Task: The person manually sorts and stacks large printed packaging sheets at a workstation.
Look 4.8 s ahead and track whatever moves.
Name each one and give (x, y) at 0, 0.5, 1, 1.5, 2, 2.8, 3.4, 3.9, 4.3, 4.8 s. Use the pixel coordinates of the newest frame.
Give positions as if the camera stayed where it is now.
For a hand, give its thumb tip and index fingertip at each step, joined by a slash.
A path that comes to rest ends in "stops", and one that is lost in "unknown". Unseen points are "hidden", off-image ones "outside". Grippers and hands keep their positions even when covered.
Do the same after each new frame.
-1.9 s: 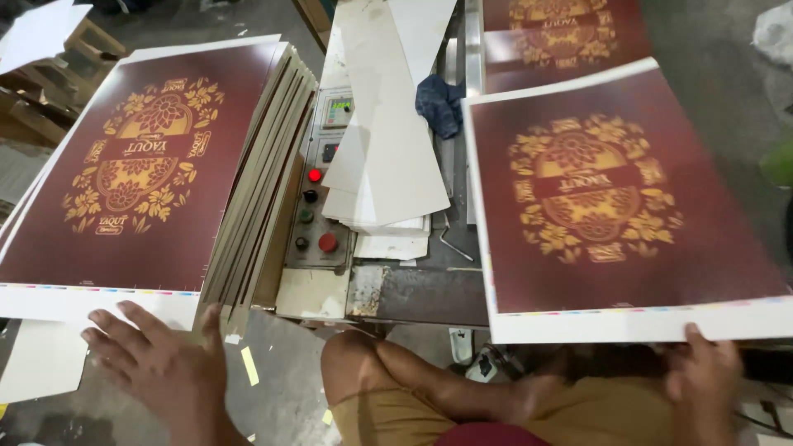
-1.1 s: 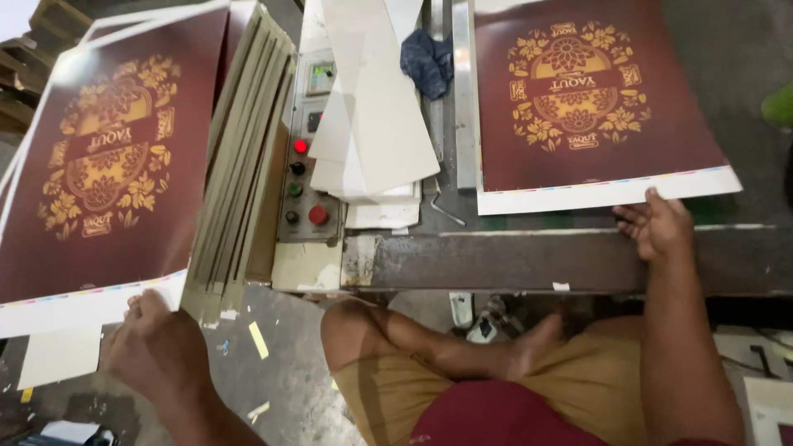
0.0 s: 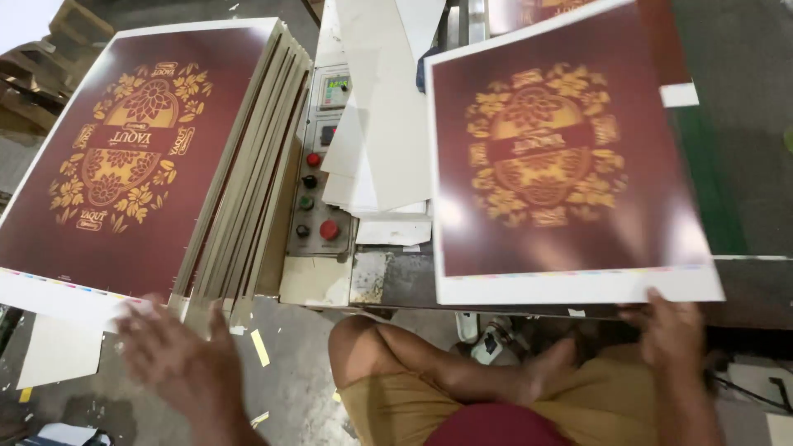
maroon and gold printed sheet: (551, 155) (614, 202) (612, 157) (595, 121) (595, 121) (595, 121) hidden hidden hidden hidden
maroon and gold printed sheet: (129, 155) (129, 155) (139, 152) (120, 190) (387, 212) (637, 216) (586, 68) stops
maroon and gold printed sheet: hidden hidden hidden (131, 166) (131, 166) (131, 166) (143, 174) (341, 220) (498, 184) (629, 213)
left hand: (215, 303)/(147, 297) (161, 314)/(147, 311) (139, 309)/(131, 317) (165, 296)/(173, 295) (505, 352)/(491, 318) (162, 319)/(152, 315) (138, 321)/(138, 343) (490, 300)/(478, 305) (253, 289)/(247, 275) (168, 318)/(144, 324)
right hand: (651, 290)/(653, 281) (735, 333)/(742, 321) (704, 243)/(705, 229) (619, 268)/(618, 253) (494, 311)/(494, 298) (725, 331)/(742, 311) (677, 261)/(689, 247) (478, 330)/(475, 309) (603, 287)/(613, 271) (742, 343)/(745, 334)

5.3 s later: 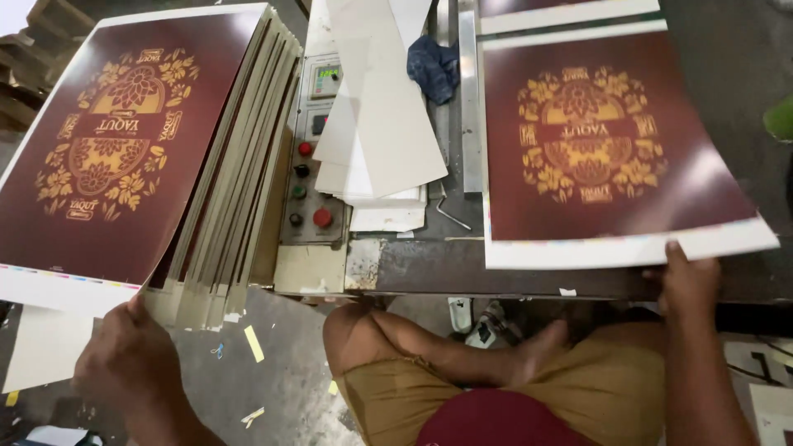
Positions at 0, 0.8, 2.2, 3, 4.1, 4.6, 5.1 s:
maroon and gold printed sheet: (595, 142) (580, 73) (580, 73) hidden hidden hidden hidden
maroon and gold printed sheet: (118, 139) (296, 201) (604, 159) (599, 47) (599, 47) hidden hidden
maroon and gold printed sheet: hidden (80, 182) (134, 135) (186, 141) (626, 186) (602, 129) (567, 90)
maroon and gold printed sheet: hidden hidden hidden (71, 185) (71, 185) (138, 140) (70, 179)
left hand: (139, 313)/(138, 332) (464, 276)/(462, 276) (140, 303)/(135, 307) (252, 283)/(256, 258) (172, 302)/(140, 304) (125, 300)/(122, 323) (63, 271)/(58, 288)
right hand: (671, 242)/(673, 237) (468, 320)/(464, 277) (671, 275)/(670, 271) (545, 269)/(538, 254) (708, 317)/(714, 309) (675, 228)/(675, 222) (627, 283)/(632, 266)

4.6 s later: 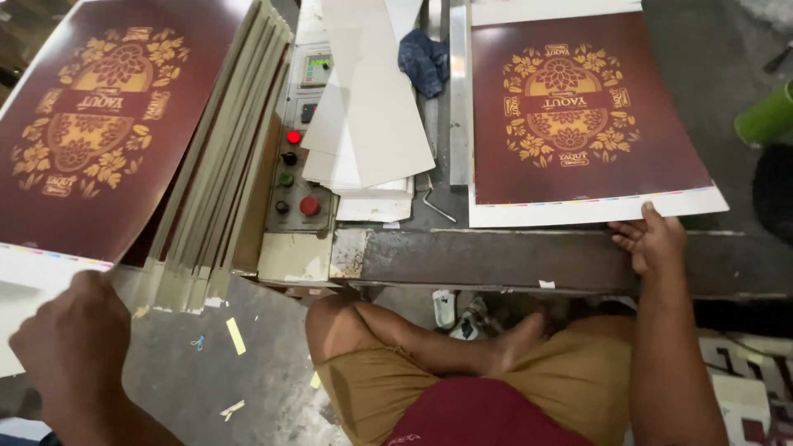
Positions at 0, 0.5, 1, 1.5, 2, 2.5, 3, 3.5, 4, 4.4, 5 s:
maroon and gold printed sheet: (576, 111) (542, 74) (542, 74) (542, 74) hidden hidden hidden hidden hidden hidden hidden
maroon and gold printed sheet: (99, 121) (23, 159) (288, 130) (534, 139) (572, 145) (556, 87) (521, 14) (521, 14) (521, 14) hidden hidden
maroon and gold printed sheet: hidden (120, 118) (71, 108) (71, 108) (108, 102) (116, 123) (339, 126) (527, 172) (552, 148) (571, 130) (551, 14)
maroon and gold printed sheet: hidden (90, 135) (90, 135) (90, 135) (90, 135) (90, 135) (90, 135) (90, 135) (90, 135) (106, 129) (252, 172)
left hand: (96, 294)/(93, 318) (23, 263)/(19, 281) (477, 259)/(466, 247) (234, 259)/(171, 237) (160, 263)/(166, 263) (164, 263)/(163, 262) (454, 276)/(445, 252) (174, 262)/(120, 252) (144, 278)/(125, 276) (70, 272)/(65, 298) (382, 248)/(383, 238)
right hand: (646, 206)/(646, 200) (602, 261)/(607, 244) (447, 287)/(445, 260) (630, 264)/(633, 258) (655, 264)/(663, 254) (622, 178)/(616, 176) (477, 261)/(469, 245) (647, 275)/(653, 263) unknown

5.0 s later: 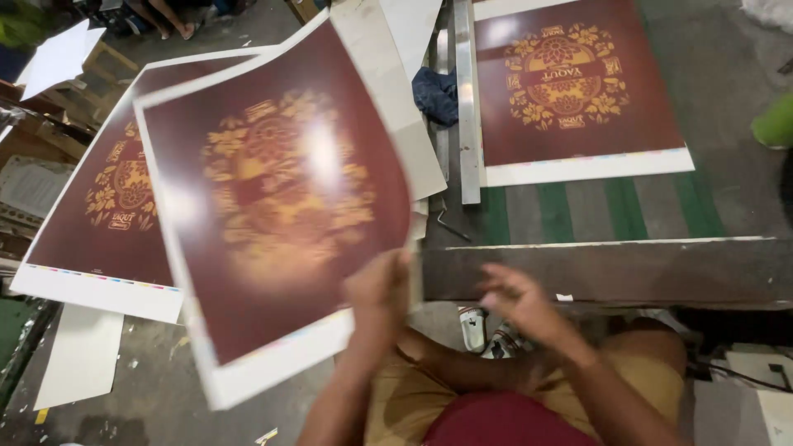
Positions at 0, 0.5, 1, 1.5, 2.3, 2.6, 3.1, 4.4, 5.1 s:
maroon and gold printed sheet: (285, 198) (478, 170) (617, 184) (597, 160) (571, 70) (571, 70) (571, 70) hidden hidden
maroon and gold printed sheet: (118, 186) (118, 186) (118, 186) (186, 152) (370, 176) (488, 179) (614, 190) (536, 65) (536, 65)
maroon and gold printed sheet: hidden hidden hidden hidden (163, 144) (163, 144) (163, 144) (346, 190) (581, 171)
left hand: (404, 267)/(405, 257) (311, 284)/(301, 250) (177, 303)/(149, 305) (132, 297)/(123, 319) (516, 294)/(502, 280) (293, 269)/(258, 246) (179, 298)/(149, 292) (496, 291)/(483, 283) (199, 295)/(156, 288)
right hand: (492, 296)/(490, 266) (580, 276)/(579, 268) (709, 306)/(714, 296) (671, 263)/(672, 258) (476, 324)/(481, 308) (593, 292)/(593, 279) (717, 316)/(724, 303) (463, 331)/(461, 303) (709, 310)/(720, 292)

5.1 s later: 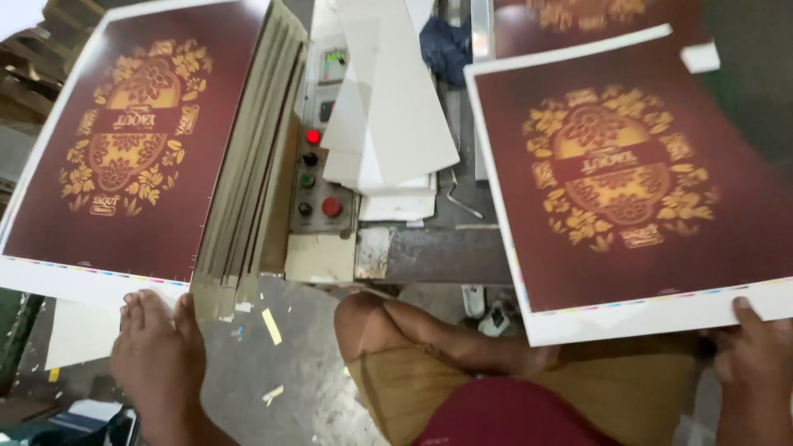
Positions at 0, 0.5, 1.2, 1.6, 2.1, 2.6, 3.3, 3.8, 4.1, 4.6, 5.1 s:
maroon and gold printed sheet: (622, 176) (637, 203) (587, 123) (587, 123) (587, 123) (587, 123) hidden hidden hidden hidden hidden
maroon and gold printed sheet: (134, 136) (146, 148) (125, 181) (121, 154) (369, 168) (609, 166) (600, 105) (564, 105) (564, 105) (564, 105) hidden
maroon and gold printed sheet: hidden hidden (214, 224) (214, 224) (214, 224) (166, 170) (190, 191) (380, 152) (517, 154) (625, 182) (626, 166)
maroon and gold printed sheet: hidden hidden hidden outside outside outside outside outside outside outside (153, 185)
left hand: (186, 296)/(139, 289) (172, 292)/(161, 323) (134, 278)/(127, 290) (315, 245)/(312, 236) (414, 289)/(400, 269) (246, 308)/(207, 282) (278, 299)/(265, 293) (477, 308)/(473, 282) (392, 275)/(379, 251) (178, 309)/(140, 320) (95, 304)/(88, 319)
right hand: (726, 300)/(740, 281) (715, 307)/(721, 297) (645, 243)/(654, 226) (517, 272)/(509, 254) (519, 270)/(509, 261) (707, 303)/(705, 293) (671, 206)/(665, 201) (511, 294)/(508, 264) (604, 274)/(611, 262) (740, 324)/(724, 317) (709, 288)/(717, 273)

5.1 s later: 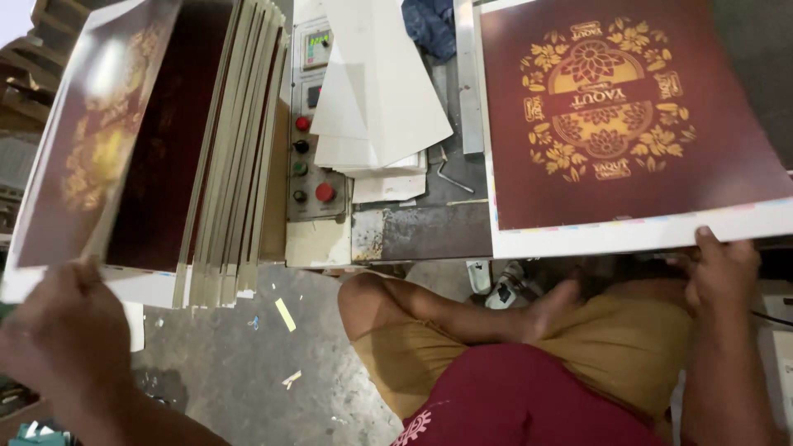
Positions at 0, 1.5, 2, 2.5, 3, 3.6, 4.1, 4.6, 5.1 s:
maroon and gold printed sheet: (613, 111) outside hidden hidden hidden hidden hidden hidden hidden
maroon and gold printed sheet: (99, 130) (542, 135) (626, 132) (601, 72) outside outside hidden hidden hidden
maroon and gold printed sheet: (167, 155) (167, 155) (114, 133) (135, 148) (295, 150) (491, 111) (610, 126) (609, 108) (584, 19)
maroon and gold printed sheet: hidden hidden hidden (84, 135) (84, 135) (84, 135) (84, 135) (101, 137) (212, 144)
left hand: (89, 279)/(84, 294) (183, 261)/(147, 257) (136, 293)/(127, 298) (158, 251)/(160, 274) (467, 223)/(461, 225) (269, 228)/(265, 209) (164, 293)/(126, 292) (109, 268)/(112, 285) (353, 246)/(345, 248)
right hand: (701, 228)/(710, 213) (655, 245)/(657, 233) (723, 267)/(725, 259) (673, 181)/(671, 173) (504, 255)/(500, 228) (610, 231)/(609, 217) (723, 262)/(711, 255) (698, 233)/(701, 226) (646, 166)/(658, 152)

